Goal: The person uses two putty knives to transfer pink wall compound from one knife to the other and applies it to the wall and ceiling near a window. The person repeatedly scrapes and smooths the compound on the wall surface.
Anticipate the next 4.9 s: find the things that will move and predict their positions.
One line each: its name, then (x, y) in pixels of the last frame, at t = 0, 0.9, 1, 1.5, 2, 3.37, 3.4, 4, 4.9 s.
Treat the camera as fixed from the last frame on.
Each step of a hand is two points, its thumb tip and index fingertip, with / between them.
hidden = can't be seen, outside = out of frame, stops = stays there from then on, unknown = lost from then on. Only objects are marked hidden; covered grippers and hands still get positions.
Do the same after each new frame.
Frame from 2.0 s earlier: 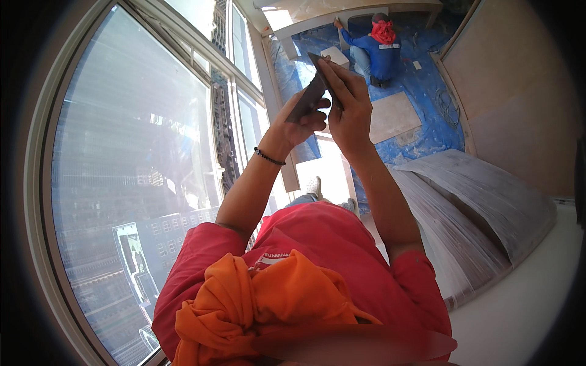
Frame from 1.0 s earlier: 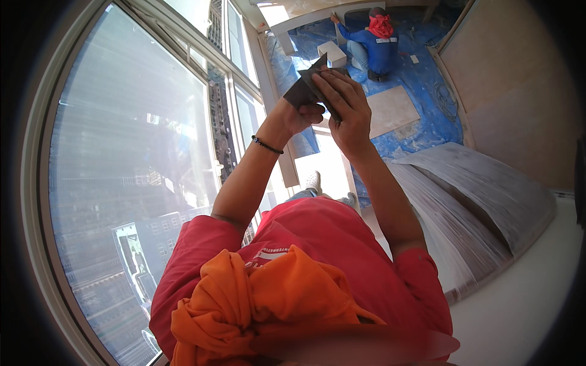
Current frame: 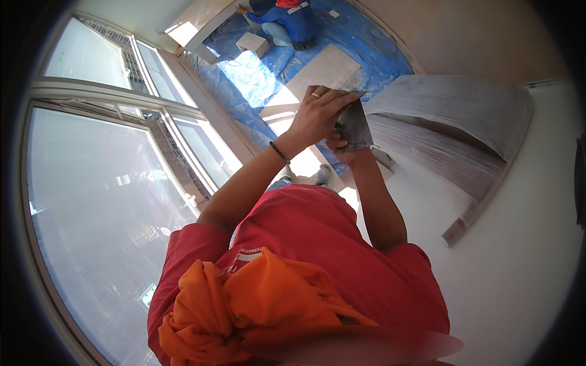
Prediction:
metal putty knife blade: (352, 98) (269, 112) (273, 109) (225, 85) (236, 100) (202, 117) (217, 120) (188, 108) (177, 132)
metal putty knife blade: (354, 128) (284, 94) (325, 69) (291, 130) (265, 131) (215, 115) (217, 92) (267, 44) (203, 96)
left hand: (345, 108)/(358, 95) (278, 85)/(292, 86) (272, 88)/(283, 93) (213, 110)/(208, 88) (240, 136)/(237, 113) (222, 150)/(205, 116) (228, 151)/(215, 117) (196, 134)/(173, 102) (192, 142)/(161, 117)
right hand: (347, 110)/(328, 109) (291, 112)/(280, 88) (321, 78)/(316, 53) (295, 138)/(285, 114) (254, 149)/(249, 123) (231, 129)/(208, 99) (233, 118)/(211, 86) (277, 71)/(273, 38) (210, 107)/(195, 71)

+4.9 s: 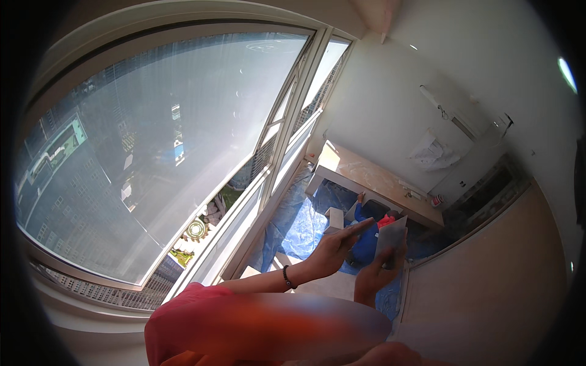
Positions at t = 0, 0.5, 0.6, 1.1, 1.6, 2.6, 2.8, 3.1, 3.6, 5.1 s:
metal putty knife blade: (360, 228) (357, 208) (365, 209) (359, 193) (359, 198) hidden hidden hidden hidden hidden
metal putty knife blade: (391, 241) (374, 233) (365, 235) (359, 214) (371, 201) (413, 230) (412, 232) (411, 228) (414, 234) (422, 250)
left hand: (355, 239)/(369, 217) (351, 227)/(359, 202) (357, 228)/(367, 202) (345, 213)/(357, 189) (347, 214)/(360, 191) (355, 21)/(354, 3) (375, 11)/outside (373, 14)/(378, 6) (376, 8)/(382, 6) (360, 18)/(363, 16)
right hand: (390, 247)/(400, 231) (375, 239)/(384, 222) (359, 240)/(369, 222) (354, 217)/(364, 200) (373, 206)/(383, 192) (412, 232)/(425, 223) (410, 234)/(423, 225) (410, 231)/(423, 222) (414, 237)/(426, 229) (421, 251)/(430, 248)

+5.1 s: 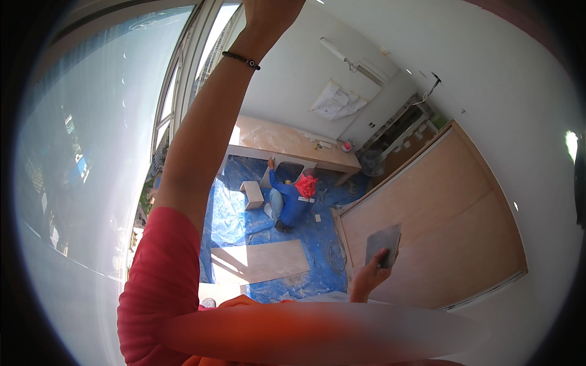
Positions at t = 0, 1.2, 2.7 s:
metal putty knife blade: hidden (346, 298) (278, 265)
metal putty knife blade: (383, 246) (345, 266) (321, 291)
left hand: outside (327, 306)/(346, 302) (278, 260)/(280, 266)
right hand: (384, 249)/(390, 241) (356, 255)/(328, 241) (329, 288)/(323, 286)

